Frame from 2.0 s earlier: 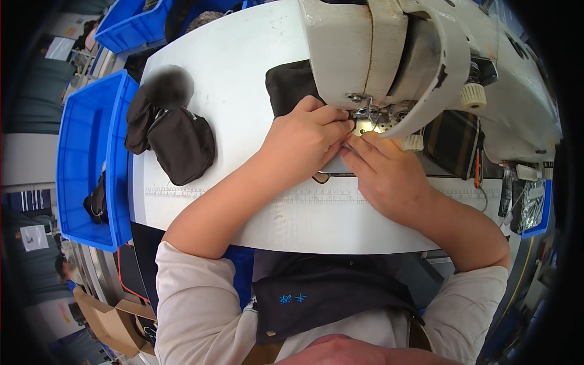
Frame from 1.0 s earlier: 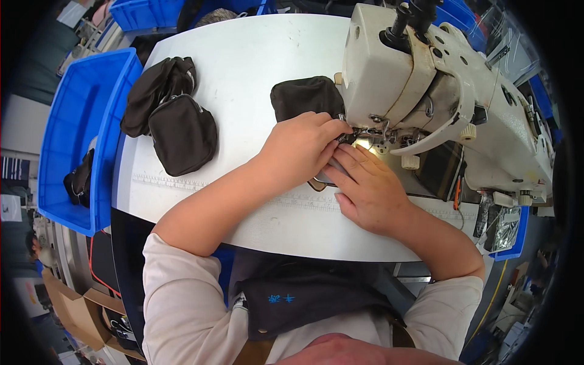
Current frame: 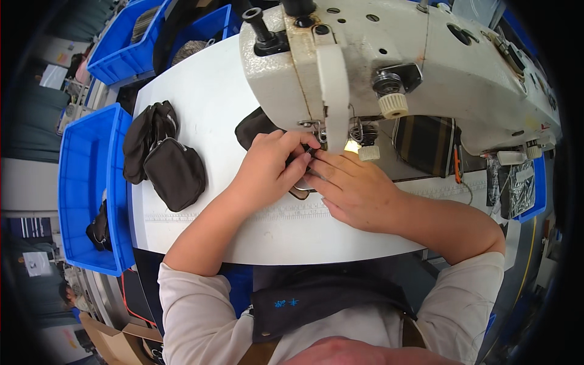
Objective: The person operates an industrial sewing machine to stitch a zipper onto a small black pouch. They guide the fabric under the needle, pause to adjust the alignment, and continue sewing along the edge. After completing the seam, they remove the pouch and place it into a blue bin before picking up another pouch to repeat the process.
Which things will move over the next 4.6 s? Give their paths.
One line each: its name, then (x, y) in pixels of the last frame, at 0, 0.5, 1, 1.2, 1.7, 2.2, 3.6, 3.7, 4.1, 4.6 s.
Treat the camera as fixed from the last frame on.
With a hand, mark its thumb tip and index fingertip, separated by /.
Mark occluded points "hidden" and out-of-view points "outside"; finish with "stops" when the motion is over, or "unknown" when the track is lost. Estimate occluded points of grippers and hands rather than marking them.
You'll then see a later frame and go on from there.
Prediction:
left hand: (302, 164)/(313, 148) (309, 152)/(319, 144) (306, 161)/(319, 152) (308, 161)/(321, 153) (314, 160)/(325, 145) (310, 162)/(315, 152) (316, 169)/(323, 152) (317, 169)/(324, 153) (317, 173)/(325, 156) (319, 163)/(323, 146)
right hand: (329, 199)/(312, 178) (327, 200)/(311, 177) (333, 198)/(315, 177) (335, 195)/(317, 177) (342, 191)/(325, 173) (340, 192)/(326, 173) (342, 192)/(328, 175) (342, 191)/(329, 175) (347, 188)/(333, 175) (346, 178)/(335, 164)

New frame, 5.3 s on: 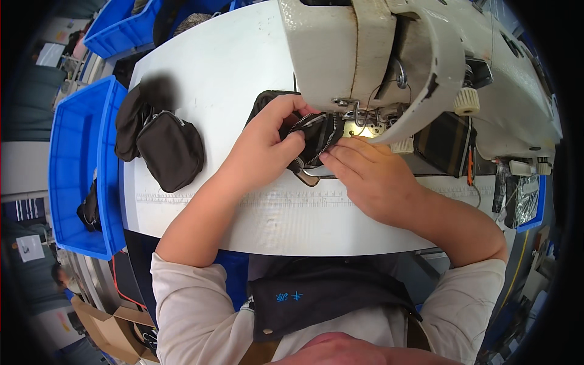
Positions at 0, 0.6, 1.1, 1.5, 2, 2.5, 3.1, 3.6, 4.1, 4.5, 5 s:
black zippered pouch: (297, 126) (286, 124) (292, 138) (285, 128) (285, 128) (284, 126) (284, 124) (283, 118) (281, 118) (280, 119) (281, 114)
left hand: (300, 142)/(314, 119) (313, 159)/(324, 141) (325, 140)/(329, 133) (326, 164)/(334, 153) (330, 164)/(337, 154) (333, 153)/(334, 145) (333, 156)/(334, 148) (329, 148)/(335, 137) (328, 147)/(337, 137) (330, 148)/(335, 136) (326, 131)/(332, 124)
right hand: (348, 181)/(329, 156) (347, 181)/(334, 162) (343, 185)/(335, 166) (353, 189)/(340, 172) (355, 188)/(346, 174) (357, 177)/(348, 161) (355, 182)/(349, 169) (360, 173)/(350, 156) (357, 174)/(344, 157) (359, 171)/(346, 151) (359, 159)/(346, 139)

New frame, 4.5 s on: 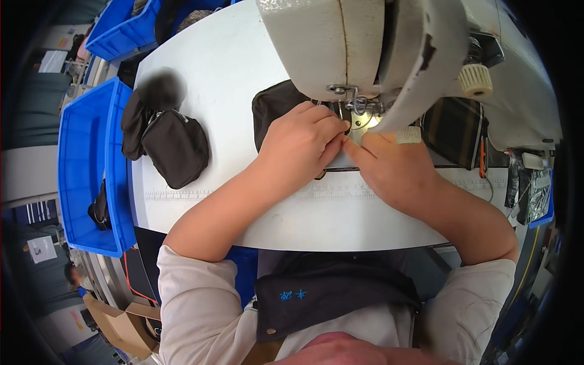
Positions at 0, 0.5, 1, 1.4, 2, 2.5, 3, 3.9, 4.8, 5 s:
black zippered pouch: (283, 111) (284, 106) (279, 105) (275, 107) (267, 103) (264, 107) (264, 108) (274, 107) (276, 105) (280, 106)
left hand: (336, 139)/(340, 127) (331, 122)/(337, 114) (332, 136)/(339, 131) (325, 150)/(338, 147) (326, 126)/(330, 117) (332, 125)/(333, 118) (327, 133)/(338, 122) (334, 127)/(336, 121) (328, 140)/(341, 126) (326, 140)/(342, 125)
right hand: (367, 163)/(352, 143) (367, 150)/(352, 129) (363, 148)/(353, 134) (360, 154)/(356, 149) (361, 153)/(350, 137) (363, 154)/(350, 134) (365, 155)/(352, 139) (370, 153)/(352, 128) (370, 146)/(355, 124) (370, 147)/(356, 125)

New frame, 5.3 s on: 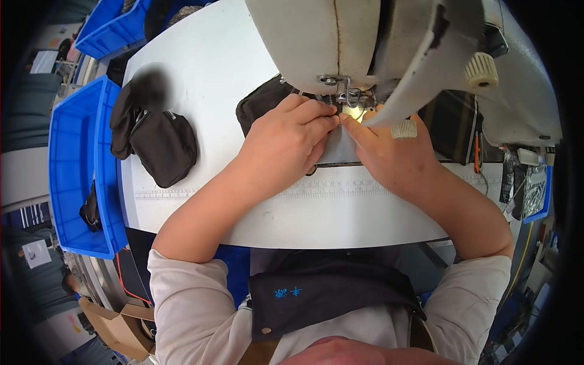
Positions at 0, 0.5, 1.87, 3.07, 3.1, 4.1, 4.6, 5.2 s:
black zippered pouch: (270, 104) (270, 109) (294, 130) (298, 134) (298, 135) (310, 142) stops
left hand: (319, 137)/(336, 118) (323, 138)/(332, 117) (323, 124)/(325, 113) (311, 132)/(329, 118) (313, 135)/(329, 119) (318, 122)/(332, 110) (311, 99)/(318, 96) (324, 136)/(331, 122)
right hand: (364, 138)/(348, 116) (363, 140)/(349, 114) (360, 146)/(354, 132) (343, 168)/(327, 155) (345, 169)/(331, 157) (353, 179)/(350, 150) (360, 149)/(346, 138) (355, 162)/(355, 161)

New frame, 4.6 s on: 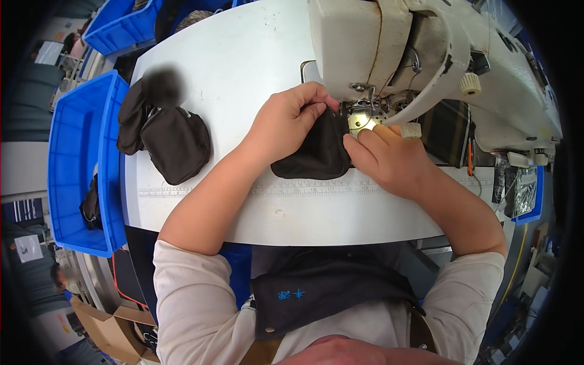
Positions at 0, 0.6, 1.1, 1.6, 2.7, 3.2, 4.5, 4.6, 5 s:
black zippered pouch: (317, 144) (319, 142) (313, 132) (308, 114) (304, 122) (271, 185) hidden hidden hidden
black zippered pouch: (176, 145) (176, 145) (176, 145) (176, 145) (176, 145) (176, 145) (229, 130) (236, 132) (230, 134)
plaid fabric panel: (445, 133) (445, 133) (445, 133) (445, 133) (445, 133) (445, 133) (433, 108) (433, 108) (432, 119)
left hand: (322, 106)/(327, 104) (333, 140)/(340, 127) (333, 155)/(343, 131) (331, 134)/(341, 113) (316, 128)/(320, 115) (266, 186)/(247, 154) (209, 131)/(200, 128) (218, 132)/(208, 130) (213, 134)/(204, 130)
right hand: (364, 154)/(353, 143) (360, 166)/(360, 164) (358, 161)/(359, 160) (365, 152)/(351, 129) (355, 135)/(348, 119) (360, 124)/(354, 112) (437, 111)/(443, 111) (438, 108)/(441, 108) (441, 120)/(444, 119)

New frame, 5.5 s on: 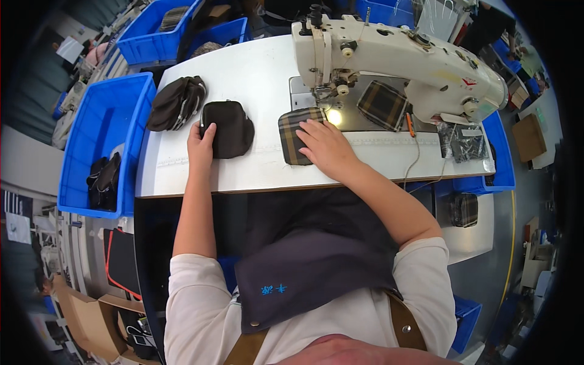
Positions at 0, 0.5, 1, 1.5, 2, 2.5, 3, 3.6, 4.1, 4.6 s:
black zippered pouch: (227, 129) (285, 178) (297, 213) (305, 219) (306, 204) (294, 200) (290, 192) (281, 149) (288, 141) (288, 146)
plaid fabric panel: (303, 136) (304, 133) (304, 133) (304, 133) (304, 133) (304, 133) (304, 133) (302, 124) hidden hidden
left hand: (213, 124)/(212, 122) (258, 171)/(265, 158) (293, 199)/(294, 202) (300, 204)/(301, 205) (278, 192)/(286, 189) (266, 173)/(283, 169) (275, 163)/(277, 166) (290, 117)/(291, 122) (298, 111)/(298, 110) (296, 118)/(297, 114)
right hand: (302, 151)/(301, 133) (291, 145)/(283, 149) (299, 191)/(299, 203) (311, 190)/(314, 203) (331, 161)/(319, 173) (317, 211)/(313, 211) (314, 194)/(314, 190) (314, 154)/(306, 136) (322, 146)/(319, 139) (323, 151)/(315, 141)

